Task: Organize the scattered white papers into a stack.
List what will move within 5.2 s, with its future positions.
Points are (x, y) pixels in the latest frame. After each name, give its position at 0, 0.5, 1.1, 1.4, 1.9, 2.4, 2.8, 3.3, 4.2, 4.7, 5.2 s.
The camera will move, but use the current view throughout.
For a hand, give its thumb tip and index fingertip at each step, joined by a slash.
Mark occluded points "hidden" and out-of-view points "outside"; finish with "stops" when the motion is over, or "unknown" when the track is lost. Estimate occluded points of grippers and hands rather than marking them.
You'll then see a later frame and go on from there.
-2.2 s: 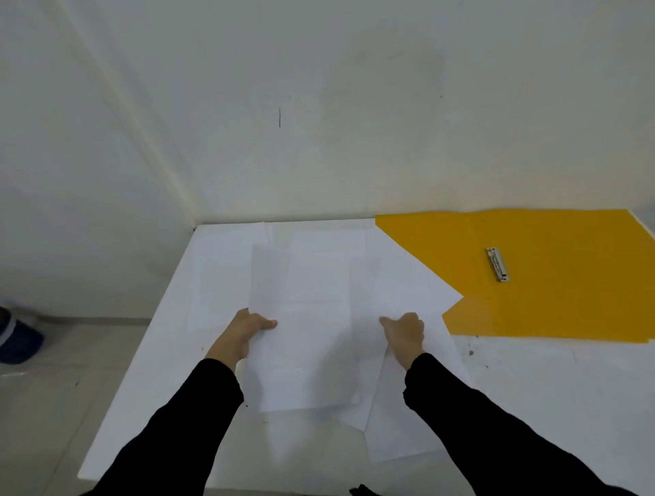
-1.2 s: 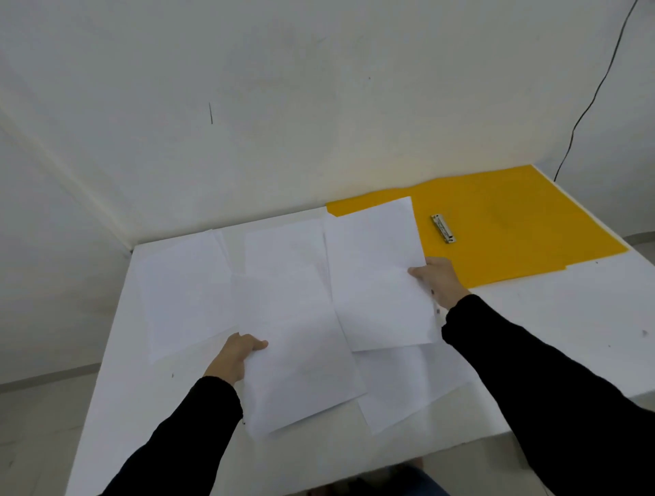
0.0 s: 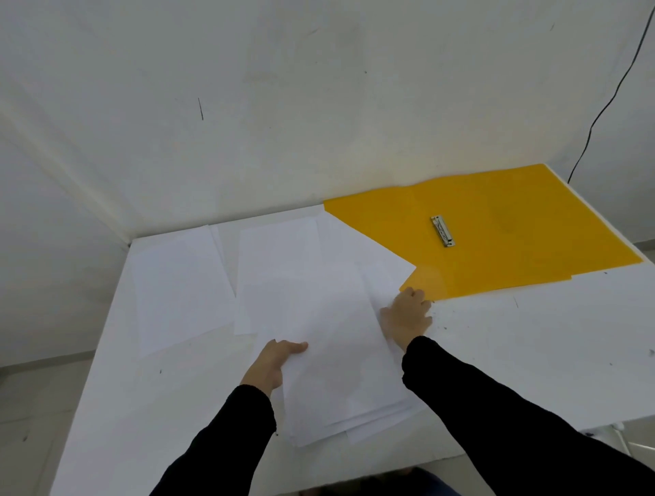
stack of white papers: (330, 350) (328, 348) (295, 355) (301, 361) (320, 353) (261, 343) (249, 344) (260, 336) (268, 343) (286, 358) (298, 358)
white paper sheet: (394, 353) (422, 342) (438, 281) (410, 299) hidden hidden hidden hidden hidden hidden hidden
white paper sheet: (278, 261) (278, 261) (278, 261) (278, 261) (278, 261) (278, 261) (278, 261) (275, 250) (308, 235) (319, 264) hidden
left hand: (310, 350)/(293, 345) (311, 345)/(285, 339) (265, 364)/(258, 363) (284, 365)/(281, 364) (292, 352)/(289, 355) (231, 337)/(218, 343) (219, 335)/(201, 343) (228, 330)/(223, 332) (236, 339)/(224, 349) (249, 351)/(242, 361) (267, 353)/(261, 363)
right hand: (389, 308)/(404, 299) (389, 312)/(405, 295) (420, 271)/(423, 270) (372, 289)/(384, 280) (324, 323)/(337, 307) (331, 283)/(349, 266) (339, 283)/(357, 267) (311, 269)/(319, 266) (348, 244)/(347, 238) (356, 268)/(357, 267) (322, 324)/(323, 319)

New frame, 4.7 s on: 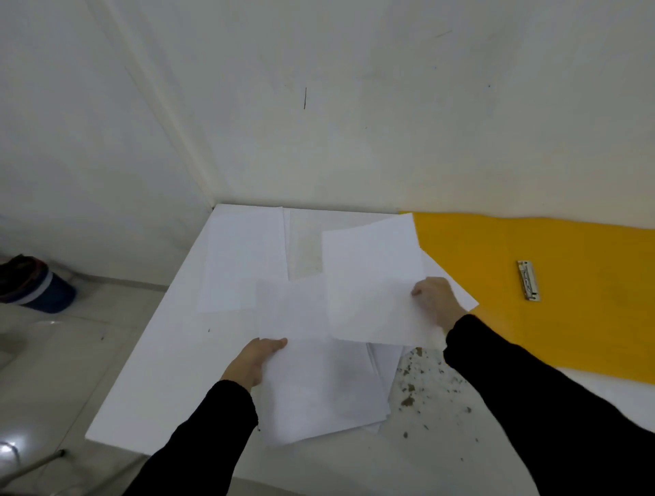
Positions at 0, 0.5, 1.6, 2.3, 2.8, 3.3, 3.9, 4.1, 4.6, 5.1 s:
stack of white papers: (319, 360) (331, 366) (309, 365) (283, 367) (297, 350) (292, 279) (302, 292) (305, 283) (292, 280) (293, 278)
white paper sheet: (387, 360) (387, 360) (367, 322) (343, 317) hidden hidden hidden hidden hidden hidden
left hand: (288, 342)/(279, 347) (303, 351)/(295, 357) (280, 360)/(272, 357) (259, 346)/(259, 349) (273, 340)/(272, 333) (264, 293)/(267, 266) (272, 306)/(269, 282) (278, 310)/(273, 285) (271, 287)/(265, 259) (275, 282)/(270, 257)
right hand: (416, 294)/(417, 295) (364, 341)/(367, 337) (390, 307)/(390, 300) (369, 291)/(381, 288) (331, 324)/(352, 312) (326, 282)/(329, 261) (324, 308)/(332, 280) (333, 309)/(336, 283) (337, 263)/(337, 258) (353, 218)/(352, 241)

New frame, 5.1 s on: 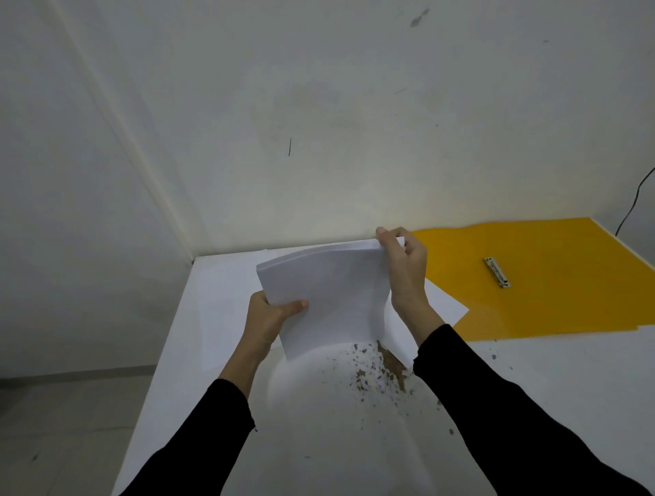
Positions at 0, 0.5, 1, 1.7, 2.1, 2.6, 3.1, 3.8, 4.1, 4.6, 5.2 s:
stack of white papers: (331, 295) (325, 295) (320, 297) (332, 290) (336, 330) (337, 339) (323, 350) (322, 377) (310, 363) (272, 380) (216, 411)
white paper sheet: (425, 307) (425, 307) (425, 307) (425, 307) (425, 307) (407, 281) (405, 277) (347, 322) hidden hidden hidden
white paper sheet: (230, 305) (230, 305) (230, 305) (230, 305) (230, 305) (230, 305) (230, 305) (230, 305) (230, 305) (230, 305) (243, 298)
left hand: (312, 303)/(299, 282) (311, 290)/(298, 287) (306, 301)/(298, 286) (307, 282)/(299, 277) (309, 312)/(303, 311) (312, 336)/(307, 327) (290, 357)/(288, 348) (276, 358)/(279, 359) (258, 356)/(268, 358) (228, 372)/(230, 374) (168, 405)/(173, 405)
right hand: (378, 229)/(381, 248) (287, 271)/(291, 245) (332, 248)/(340, 228) (378, 235)/(374, 236) (383, 306)/(379, 305) (410, 298)/(428, 278) (419, 284)/(419, 284) (363, 327)/(361, 327) (341, 345)/(344, 345) (311, 346)/(318, 353) (273, 324)/(292, 315)

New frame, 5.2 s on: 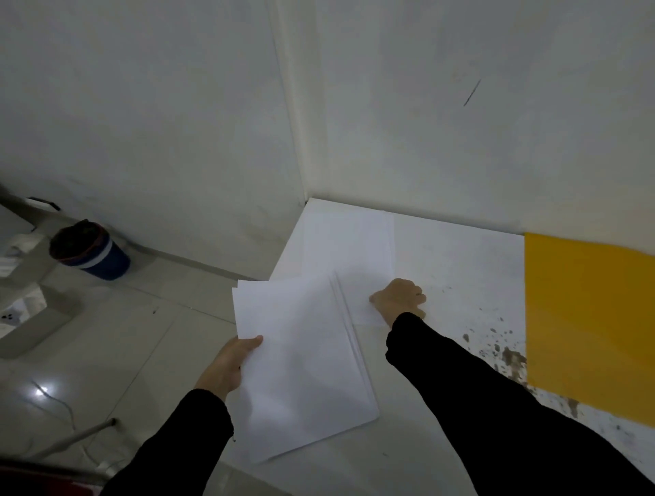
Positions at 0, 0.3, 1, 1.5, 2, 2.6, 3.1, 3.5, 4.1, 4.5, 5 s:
stack of white papers: (302, 363) (302, 362) (376, 355) (403, 362) (411, 360) (411, 361) (412, 359) (395, 356) (405, 374) (405, 360) (405, 355)
white paper sheet: (350, 261) (346, 261) (453, 275) (493, 289) (497, 287) (496, 283) (515, 275) (531, 280) (421, 342) hidden hidden
white paper sheet: hidden hidden hidden hidden hidden hidden outside outside outside outside (564, 298)
left hand: (264, 341)/(266, 340) (263, 340)/(265, 341) (342, 325)/(340, 326) (371, 330)/(369, 333) (377, 331)/(371, 332) (376, 330)/(371, 334) (381, 328)/(376, 330) (363, 331)/(361, 333) (371, 317)/(372, 329) (369, 336)/(359, 335) (373, 330)/(362, 327)
right hand: (375, 299)/(396, 295) (381, 297)/(383, 298) (476, 319)/(506, 318) (545, 335)/(542, 322) (546, 327)/(541, 314) (526, 309)/(534, 312) (559, 310)/(571, 311) (571, 321)/(574, 323) (465, 352)/(467, 352) (453, 362)/(462, 373) (522, 326)/(547, 317)

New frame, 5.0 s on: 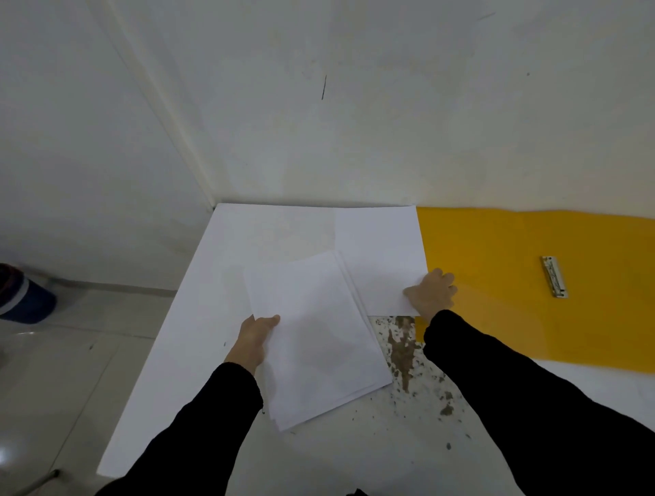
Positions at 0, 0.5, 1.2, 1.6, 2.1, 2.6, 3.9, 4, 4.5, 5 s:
stack of white papers: (315, 337) (319, 337) (312, 338) (298, 340) (316, 346) (317, 330) (360, 262) (357, 263) (359, 243) (417, 261)
white paper sheet: (382, 261) (379, 253) (392, 243) (406, 245) (323, 336) hidden hidden hidden hidden hidden
left hand: (281, 321)/(274, 320) (286, 319)/(277, 317) (281, 319)/(270, 316) (268, 325)/(265, 326) (270, 297)/(269, 318) (285, 317)/(281, 310) (345, 294)/(332, 273) (343, 298)/(333, 280) (346, 288)/(339, 274) (383, 305)/(378, 290)
right hand: (413, 292)/(433, 279) (409, 277)/(421, 279) (421, 257)/(419, 251) (433, 262)/(435, 254) (367, 328)/(358, 323) (359, 313)/(368, 318) (388, 280)/(393, 260) (385, 284)/(389, 263) (398, 269)/(395, 256) (442, 303)/(445, 289)

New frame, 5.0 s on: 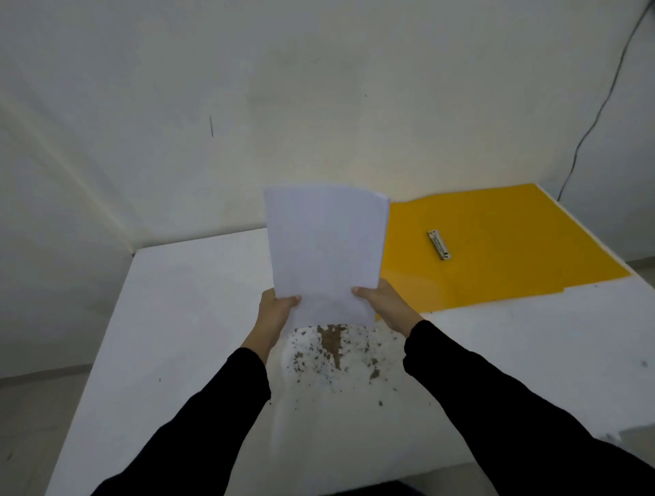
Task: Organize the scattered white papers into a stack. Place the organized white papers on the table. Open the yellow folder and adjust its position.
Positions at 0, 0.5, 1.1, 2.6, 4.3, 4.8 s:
stack of white papers: (325, 256) (411, 315) (465, 360) (487, 369) stops
yellow folder with metal clip: (446, 251) (446, 251) (446, 251) (448, 252) (337, 291) (288, 326)
left hand: (300, 297)/(296, 287) (360, 325)/(362, 308) (414, 333)/(411, 321) (373, 322)/(344, 307) (222, 356)/(217, 342) unknown
right hand: (348, 283)/(352, 272) (429, 345)/(422, 330) (542, 370)/(535, 359) (540, 301)/(560, 290) (444, 309)/(452, 296) (403, 333)/(409, 324)

